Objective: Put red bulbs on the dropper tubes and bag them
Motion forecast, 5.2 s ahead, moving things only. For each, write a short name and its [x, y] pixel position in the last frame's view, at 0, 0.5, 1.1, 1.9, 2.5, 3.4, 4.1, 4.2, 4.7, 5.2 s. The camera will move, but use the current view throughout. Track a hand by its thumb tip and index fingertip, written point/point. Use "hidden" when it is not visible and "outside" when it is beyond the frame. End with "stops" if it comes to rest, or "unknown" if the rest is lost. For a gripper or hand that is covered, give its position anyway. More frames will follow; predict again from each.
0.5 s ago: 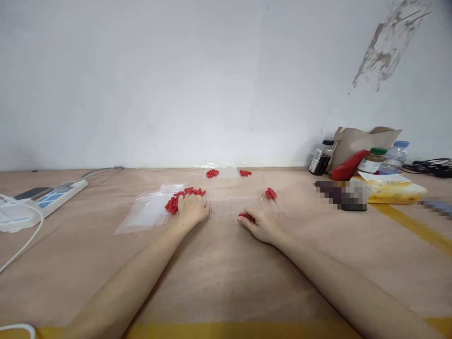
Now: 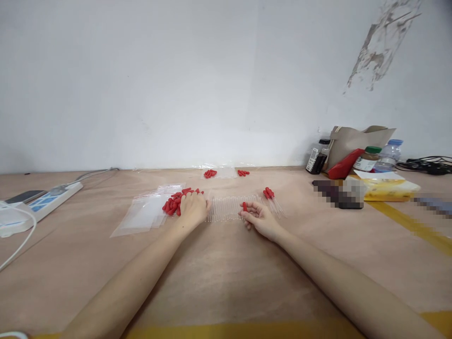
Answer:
red rubber bulb: [244, 206] [245, 207] [239, 216] [241, 221] [240, 223] [264, 190] [262, 194] stops
clear glass dropper tube: [211, 207] [224, 214] [226, 216] [228, 220] [229, 223] [270, 199] hidden hidden hidden hidden
left hand: [207, 200]/[203, 204] [216, 214]/[220, 214] [214, 218]/[223, 217] [215, 224]/[229, 219] [216, 226]/[231, 222] [204, 209]/[202, 206] [204, 209]/[201, 207] [200, 204]/[197, 201] [202, 189]/[193, 192] [199, 189]/[193, 187]
right hand: [241, 213]/[241, 208] [244, 211]/[241, 207] [238, 221]/[235, 217] [239, 223]/[236, 223] [236, 225]/[233, 226] [262, 194]/[264, 189] [266, 205]/[267, 209] [265, 206]/[266, 209] [261, 206]/[265, 205] [260, 199]/[269, 205]

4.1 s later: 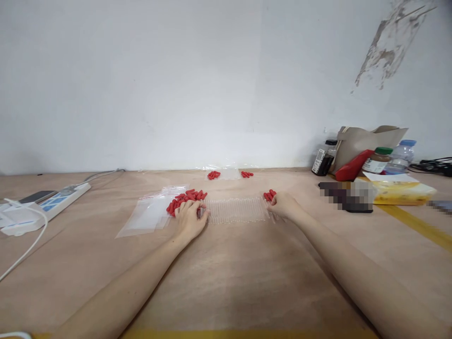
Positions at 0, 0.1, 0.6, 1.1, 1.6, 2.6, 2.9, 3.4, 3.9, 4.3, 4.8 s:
red rubber bulb: hidden hidden hidden hidden [200, 194] [219, 201] [220, 217] [225, 220] [222, 218] [224, 219] [228, 226]
clear glass dropper tube: hidden hidden hidden [267, 203] [265, 201] [253, 203] [234, 218] [236, 221] [236, 218] [237, 218] [238, 224]
left hand: [207, 210]/[205, 209] [204, 206]/[200, 203] [206, 191]/[197, 193] [203, 191]/[197, 188] [206, 192]/[195, 194] [221, 201]/[221, 199] [222, 218]/[225, 216] [226, 222]/[229, 220] [225, 220]/[226, 218] [225, 220]/[227, 219] [230, 227]/[230, 228]
right hand: [270, 208]/[272, 211] [270, 208]/[270, 211] [266, 208]/[269, 208] [265, 202]/[274, 207] [263, 202]/[274, 207] [252, 202]/[254, 203] [244, 220]/[237, 218] [244, 221]/[238, 221] [246, 219]/[239, 217] [245, 219]/[239, 219] [245, 223]/[240, 224]

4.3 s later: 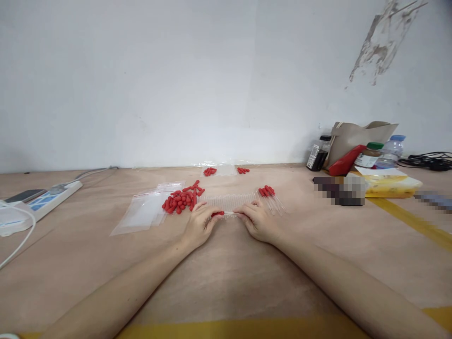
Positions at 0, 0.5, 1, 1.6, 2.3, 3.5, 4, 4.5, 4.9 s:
red rubber bulb: [219, 214] [223, 221] [224, 223] [237, 195] [261, 189] [259, 192] stops
clear glass dropper tube: [232, 214] [234, 219] [233, 223] [248, 201] [265, 200] hidden hidden hidden hidden
red rubber bulb: hidden hidden hidden hidden hidden hidden [200, 173] [205, 187] [217, 210]
clear glass dropper tube: hidden hidden hidden hidden hidden [257, 199] [254, 186] [256, 187] [236, 205]
left hand: [220, 216]/[223, 214] [225, 222]/[226, 223] [226, 225]/[227, 225] [217, 215]/[219, 204] [215, 215]/[217, 212] [199, 180]/[195, 179] [203, 179]/[201, 173] [207, 191]/[207, 187] [220, 214]/[212, 217]
right hand: [241, 214]/[234, 214] [241, 218]/[235, 220] [238, 221]/[233, 223] [251, 201]/[252, 206] [263, 195]/[267, 199] [260, 198]/[261, 199] [259, 191]/[258, 190] [258, 195]/[254, 185] [241, 208]/[238, 210]

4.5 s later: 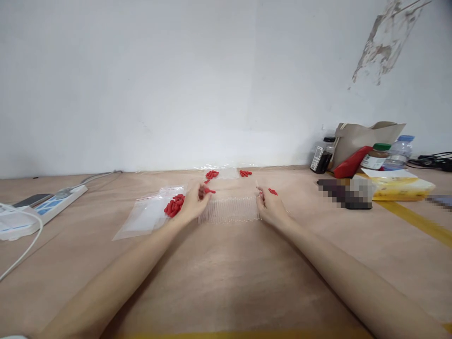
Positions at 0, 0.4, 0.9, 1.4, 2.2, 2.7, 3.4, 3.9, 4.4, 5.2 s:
red rubber bulb: [208, 190] [219, 214] [222, 218] [224, 223] [223, 227] [230, 205] [260, 196] stops
clear glass dropper tube: [259, 190] [238, 209] [234, 215] [235, 222] [234, 225] [243, 211] [266, 207] hidden hidden hidden
red rubber bulb: hidden [228, 180] [228, 180] [228, 180] [228, 180] [228, 180] [228, 180] [228, 180] [226, 178] [248, 204]
left hand: [209, 194]/[209, 190] [223, 218]/[214, 221] [226, 221]/[224, 216] [228, 223]/[229, 224] [229, 229]/[229, 227] [220, 218]/[222, 208] [214, 210]/[211, 213] [199, 199]/[196, 202] [203, 211]/[195, 215] [213, 211]/[212, 213]
right hand: [260, 198]/[257, 188] [244, 212]/[241, 214] [241, 217]/[238, 217] [243, 221]/[236, 223] [239, 226]/[236, 229] [245, 211]/[248, 216] [267, 201]/[270, 203] [255, 190]/[254, 191] [229, 181]/[227, 180] [251, 206]/[245, 204]

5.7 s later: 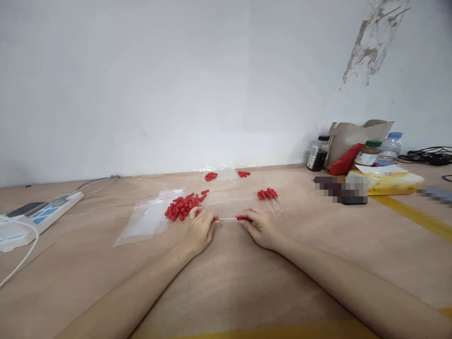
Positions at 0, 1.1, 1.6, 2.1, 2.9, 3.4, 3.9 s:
red rubber bulb: [242, 218] [244, 222] [243, 222] [240, 225] [268, 183] [269, 190] hidden
clear glass dropper tube: [226, 219] [231, 222] [232, 223] [231, 225] [277, 190] [276, 200] hidden
left hand: [215, 219]/[217, 223] [213, 224]/[230, 220] [215, 224]/[229, 221] [217, 226]/[231, 223] [211, 217]/[212, 212] [209, 213]/[207, 215] [205, 188]/[202, 191]
right hand: [243, 221]/[236, 219] [242, 224]/[238, 225] [242, 226]/[236, 225] [239, 228]/[235, 227] [266, 187]/[265, 183] [263, 189]/[265, 187] [260, 205]/[262, 204]

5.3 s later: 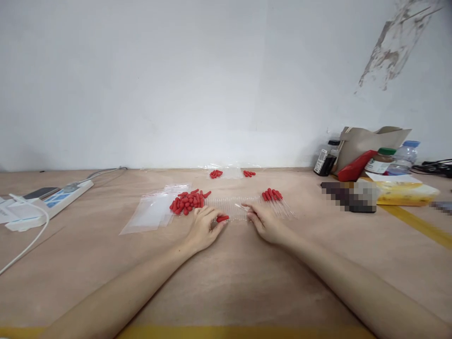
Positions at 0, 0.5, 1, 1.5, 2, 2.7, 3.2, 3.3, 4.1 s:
red rubber bulb: [222, 218] [225, 220] [229, 224] [228, 226] [228, 229] [263, 193] stops
clear glass dropper tube: [242, 206] [239, 219] [239, 224] [239, 226] [238, 228] [269, 202] hidden hidden hidden
red rubber bulb: hidden hidden hidden hidden [208, 194] [208, 194] [208, 194] [208, 194] [213, 185]
clear glass dropper tube: hidden hidden hidden hidden hidden hidden hidden [260, 208] [263, 189]
left hand: [226, 220]/[225, 219] [231, 223]/[228, 221] [230, 225]/[233, 225] [231, 229]/[231, 229] [232, 230]/[233, 229] [221, 221]/[222, 217] [216, 212]/[213, 212] [209, 199]/[206, 199] [215, 185]/[211, 188]
right hand: [250, 215]/[242, 210] [247, 222]/[238, 220] [245, 225]/[237, 224] [247, 226]/[240, 227] [243, 228]/[234, 226] [266, 198]/[266, 197] [263, 203]/[265, 208] [264, 203]/[264, 206] [263, 194]/[265, 197]

